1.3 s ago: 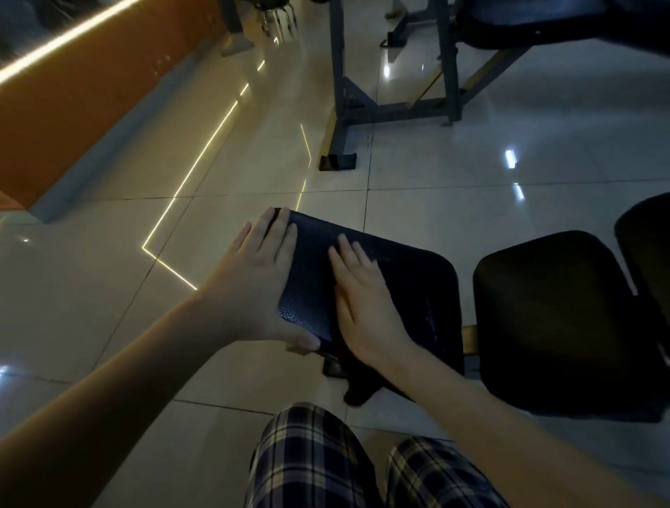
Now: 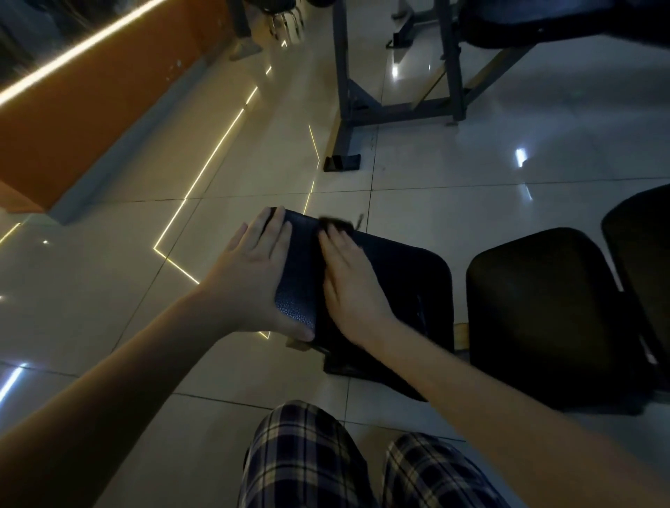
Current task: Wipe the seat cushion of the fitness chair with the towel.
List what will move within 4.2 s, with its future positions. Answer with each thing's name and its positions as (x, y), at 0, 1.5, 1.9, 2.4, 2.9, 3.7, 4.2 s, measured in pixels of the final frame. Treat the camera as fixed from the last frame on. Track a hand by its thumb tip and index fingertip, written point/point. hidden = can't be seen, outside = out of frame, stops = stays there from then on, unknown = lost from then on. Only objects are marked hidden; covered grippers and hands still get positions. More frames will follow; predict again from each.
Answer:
dark brown towel: (335, 229) (357, 225) (355, 220) (363, 290) (377, 230) (402, 239) (397, 244)
right hand: (329, 270)/(323, 230) (349, 263)/(349, 225) (353, 252)/(349, 219) (357, 338)/(346, 291) (375, 255)/(376, 222) (392, 273)/(392, 237) (395, 282)/(387, 241)

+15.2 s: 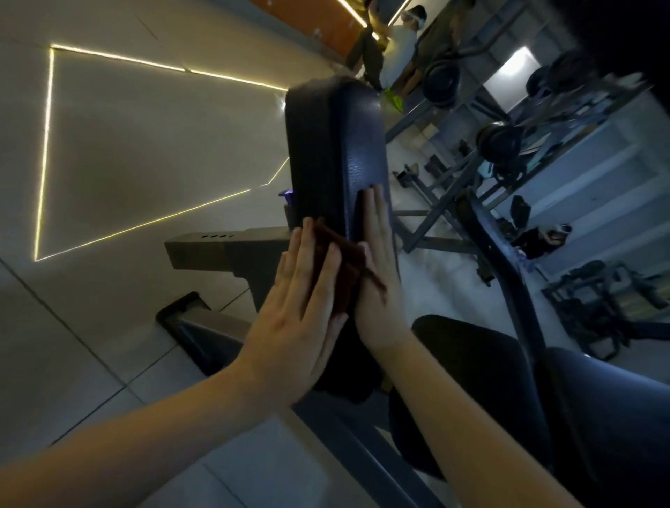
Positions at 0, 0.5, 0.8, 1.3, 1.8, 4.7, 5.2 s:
dark brown towel: hidden (346, 307) (342, 301) (334, 292) (336, 229) (341, 119) (382, 130)

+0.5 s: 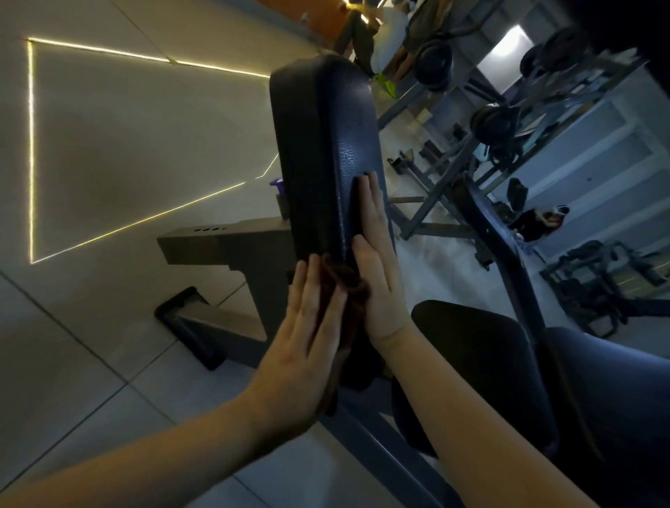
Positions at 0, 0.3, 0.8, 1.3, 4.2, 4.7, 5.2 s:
dark brown towel: (348, 295) (343, 290) (334, 281) (334, 216) (334, 98) (378, 108) (322, 89)

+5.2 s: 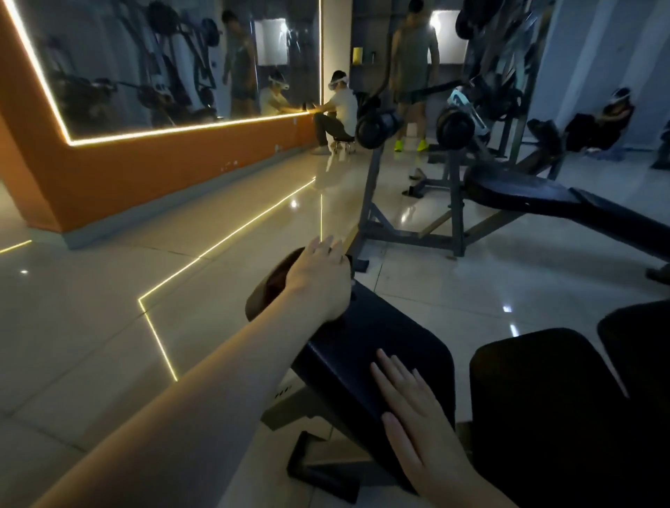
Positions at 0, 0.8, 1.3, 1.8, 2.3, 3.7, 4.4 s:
dark brown towel: (283, 278) (305, 334) (331, 265) (323, 277) (357, 306) (385, 300) (401, 307)
left hand: (347, 274)/(343, 245) (335, 291)/(328, 235) (306, 264)/(314, 245) (315, 262)/(307, 237) (328, 284)/(337, 254) (360, 300)/(355, 269) (359, 299)/(346, 276)
right hand: (404, 431)/(395, 380) (317, 287)/(329, 253) (322, 262)/(335, 244) (310, 293)/(324, 265) (342, 356)/(348, 313) (371, 335)/(380, 300) (398, 329)/(405, 302)

